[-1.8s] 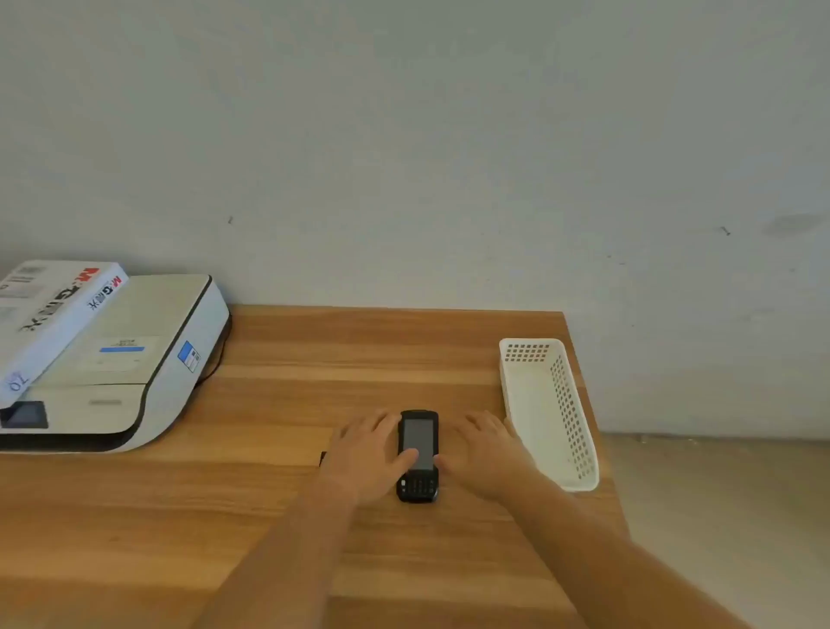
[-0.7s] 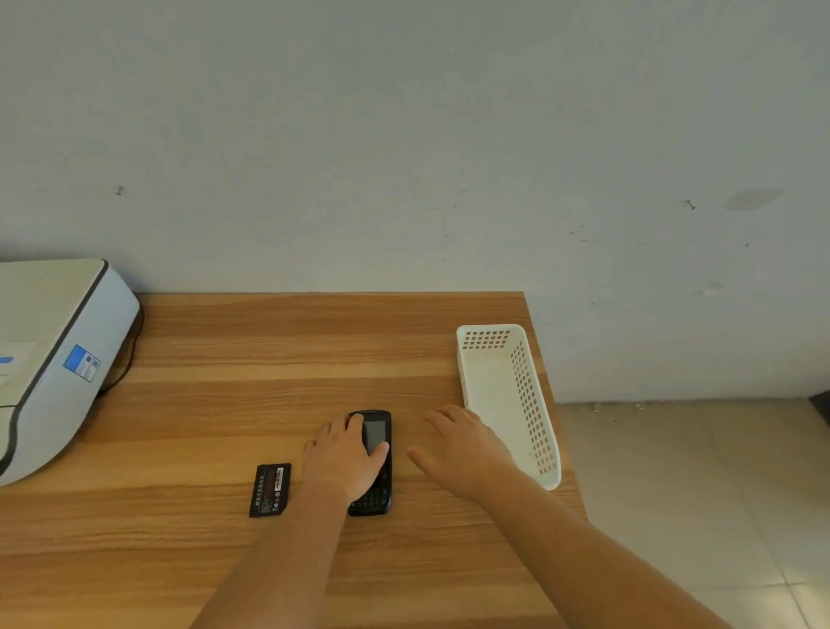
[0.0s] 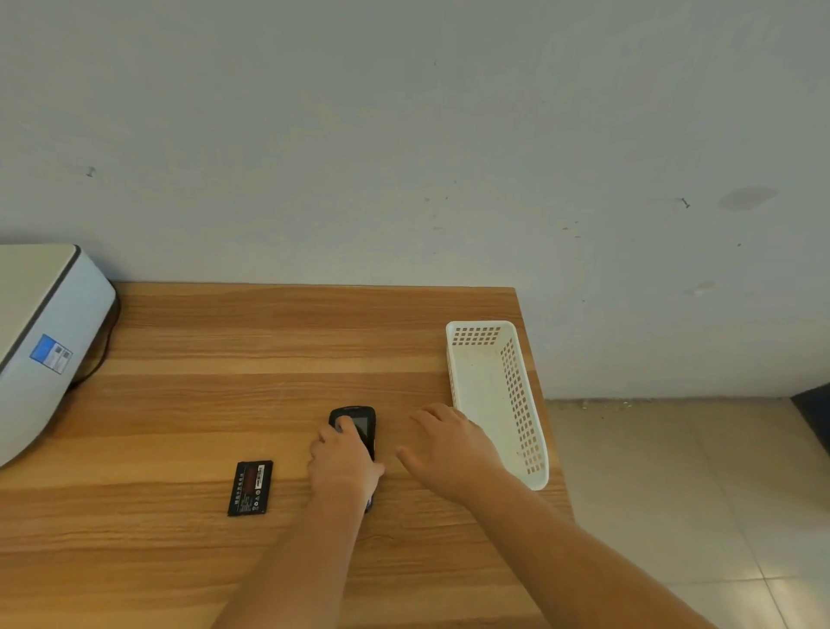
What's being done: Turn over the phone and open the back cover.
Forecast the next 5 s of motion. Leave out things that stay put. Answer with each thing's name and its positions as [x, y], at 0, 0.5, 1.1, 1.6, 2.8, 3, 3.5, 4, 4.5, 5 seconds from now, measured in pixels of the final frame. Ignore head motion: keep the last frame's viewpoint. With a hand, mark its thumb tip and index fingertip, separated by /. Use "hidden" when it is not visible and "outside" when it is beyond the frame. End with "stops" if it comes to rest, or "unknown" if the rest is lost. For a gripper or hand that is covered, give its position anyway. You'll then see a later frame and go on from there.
black handheld phone: [353, 454] [338, 456] [329, 453] [344, 458] stops
left hand: [386, 459]/[340, 420] [356, 454]/[344, 450] [340, 451]/[312, 417] [351, 453]/[340, 450] [318, 453]/[308, 433] [318, 451]/[313, 442] [323, 424]/[326, 415] stops
right hand: [398, 442]/[411, 405] [390, 442]/[404, 406] [390, 441]/[404, 406] [395, 441]/[408, 407] [338, 465]/[354, 435] [338, 462]/[355, 435] [361, 428]/[362, 418] stops

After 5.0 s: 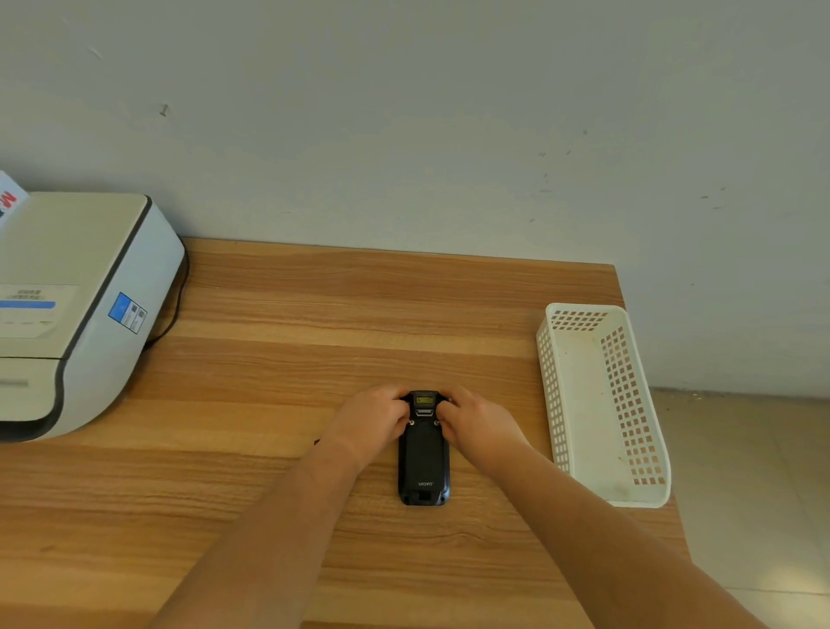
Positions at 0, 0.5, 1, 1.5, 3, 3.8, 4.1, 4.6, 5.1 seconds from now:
left hand: [409, 412]/[412, 401] [411, 413]/[411, 403] [419, 424]/[413, 396] [416, 428]/[407, 390] [417, 426]/[408, 388] [421, 440]/[404, 392] [417, 445]/[394, 399] [416, 446]/[393, 403] [419, 444]/[395, 407]
right hand: [441, 419]/[442, 410] [438, 411]/[440, 405] [443, 419]/[443, 419] [444, 421]/[441, 420] [445, 416]/[445, 412] [409, 412]/[410, 388] stops

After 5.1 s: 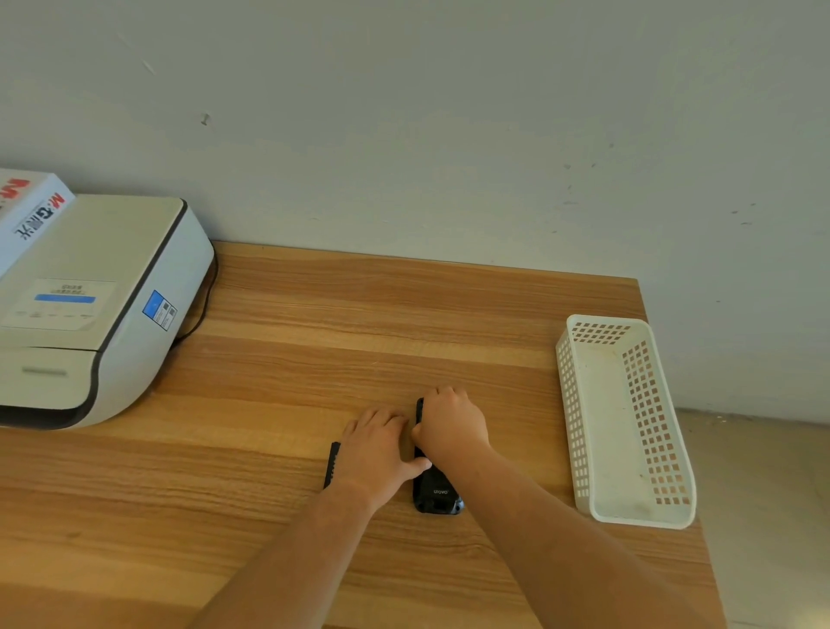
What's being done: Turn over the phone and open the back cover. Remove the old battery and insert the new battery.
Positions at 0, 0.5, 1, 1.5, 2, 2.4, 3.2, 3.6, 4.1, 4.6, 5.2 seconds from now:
black phone back cover: [438, 473] [438, 473] [438, 473] [441, 466] [437, 467] [436, 467] [442, 453] [509, 460] [507, 470] [521, 473] [521, 473]
left hand: [435, 451]/[412, 413] [433, 452]/[419, 411] [431, 444]/[424, 411] [446, 475]/[422, 419] [436, 501]/[406, 435] [436, 501]/[406, 440] [409, 495]/[391, 446] [423, 471]/[405, 442] [421, 477]/[409, 455] [410, 471]/[403, 450] [398, 478]/[394, 454]
right hand: [424, 416]/[433, 396] [471, 406]/[472, 388] [462, 444]/[461, 425] [439, 443]/[446, 417] [422, 444]/[440, 418] [417, 445]/[442, 419] [429, 439]/[456, 409] [494, 447]/[515, 422] [493, 459]/[514, 436] [435, 478]/[427, 431] [445, 486]/[430, 441]

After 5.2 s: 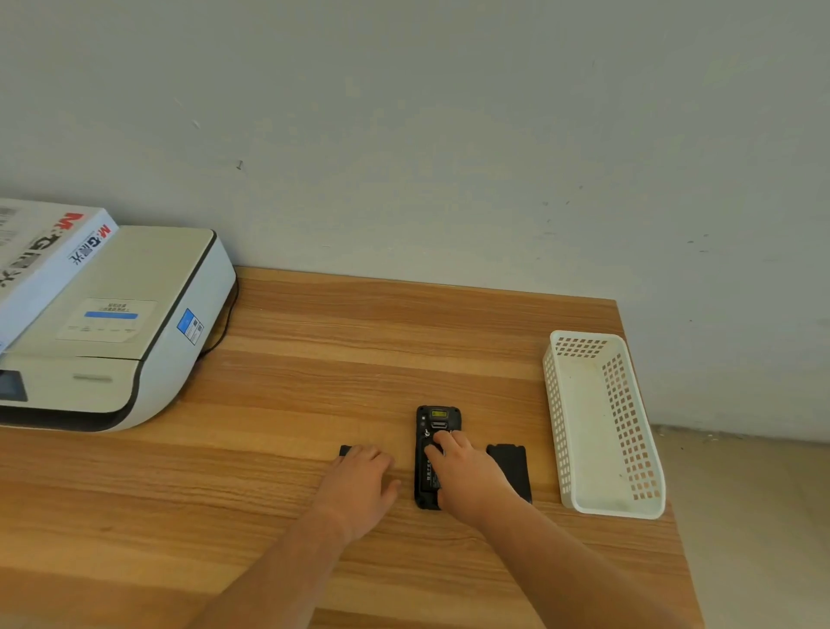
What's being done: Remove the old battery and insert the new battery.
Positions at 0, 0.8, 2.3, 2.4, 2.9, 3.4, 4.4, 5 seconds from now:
black rectangular phone battery: [436, 464] [435, 464] [455, 465] [475, 445] [613, 416] [593, 430] [586, 448] [586, 448]
left hand: [401, 474]/[397, 454] [404, 480]/[401, 459] [407, 466]/[401, 449] [413, 461]/[405, 447] [435, 454]/[426, 446] [431, 459]/[422, 450] [419, 434]/[410, 425] [347, 457]/[341, 455]
right hand: [443, 482]/[429, 443] [438, 489]/[428, 446] [438, 472]/[456, 435] [457, 451]/[477, 415] [589, 423]/[614, 389] [576, 440]/[589, 412] [560, 388]/[567, 374] [440, 461]/[448, 433]

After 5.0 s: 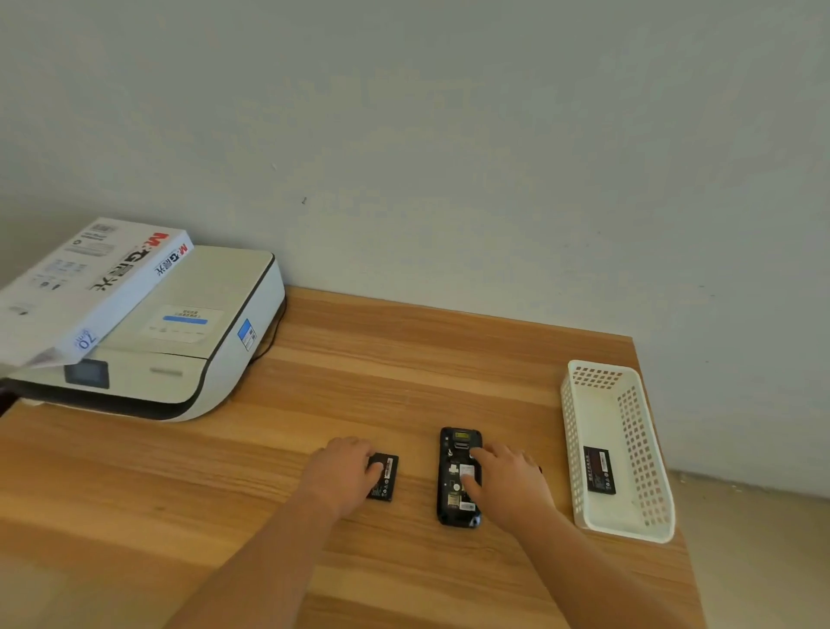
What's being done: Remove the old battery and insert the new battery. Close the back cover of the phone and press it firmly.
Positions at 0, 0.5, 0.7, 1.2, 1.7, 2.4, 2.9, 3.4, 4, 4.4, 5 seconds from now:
black rectangular phone battery: [381, 476] [385, 475] [387, 477] [389, 474] [464, 478] stops
left hand: [381, 458]/[374, 457] [389, 477]/[388, 445] [387, 497]/[395, 447] [387, 492]/[396, 443] [465, 498]/[470, 454] [467, 504]/[471, 463] [463, 500]/[471, 461] [455, 486]/[436, 465] [454, 491]/[437, 476] [455, 457]/[438, 465] [456, 470]/[438, 485]
right hand: [464, 469]/[471, 446] [493, 476]/[502, 452] [498, 484]/[509, 458] [500, 486]/[508, 460] [519, 486]/[523, 462] [514, 489]/[515, 469] [506, 494]/[506, 478] [478, 481]/[488, 470] [471, 487]/[486, 467] [471, 462]/[486, 461] [520, 497]/[519, 448]

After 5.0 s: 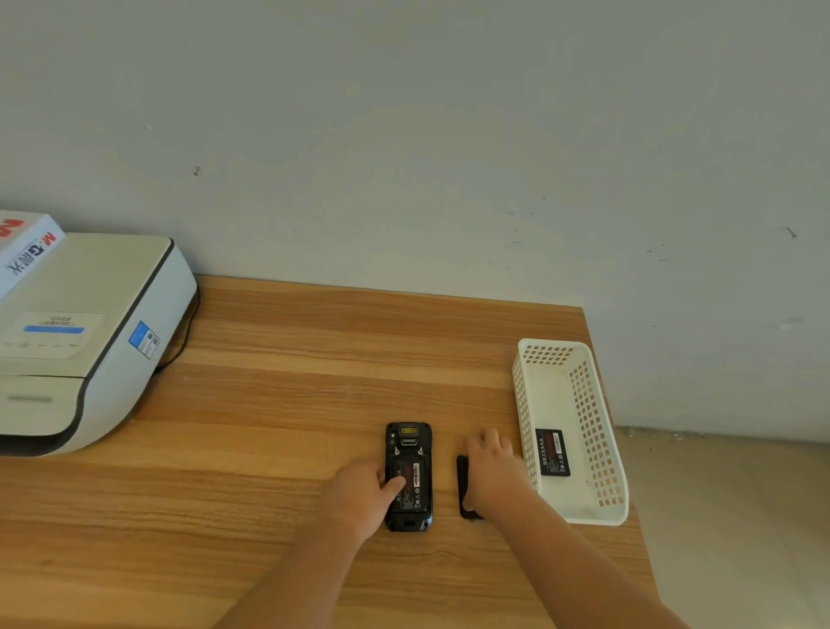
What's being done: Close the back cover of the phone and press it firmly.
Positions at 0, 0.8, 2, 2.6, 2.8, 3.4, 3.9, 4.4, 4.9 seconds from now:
black phone back cover: [469, 486] [474, 494] [413, 484] [414, 485] [415, 484] [415, 485] [414, 488] [413, 491] [412, 494]
left hand: [402, 473]/[383, 492] [385, 484]/[375, 496] [388, 461]/[384, 464] [396, 468]/[391, 473] [395, 468]/[389, 474] [396, 472]/[390, 479] [393, 478]/[389, 480] [394, 482]/[389, 486] [401, 483]/[397, 451]
right hand: [473, 493]/[470, 440] [486, 498]/[474, 452] [420, 450]/[406, 437] [423, 468]/[421, 443] [423, 464]/[420, 437] [424, 466]/[420, 437] [424, 469]/[419, 441] [420, 471]/[422, 442] [418, 481]/[423, 448]

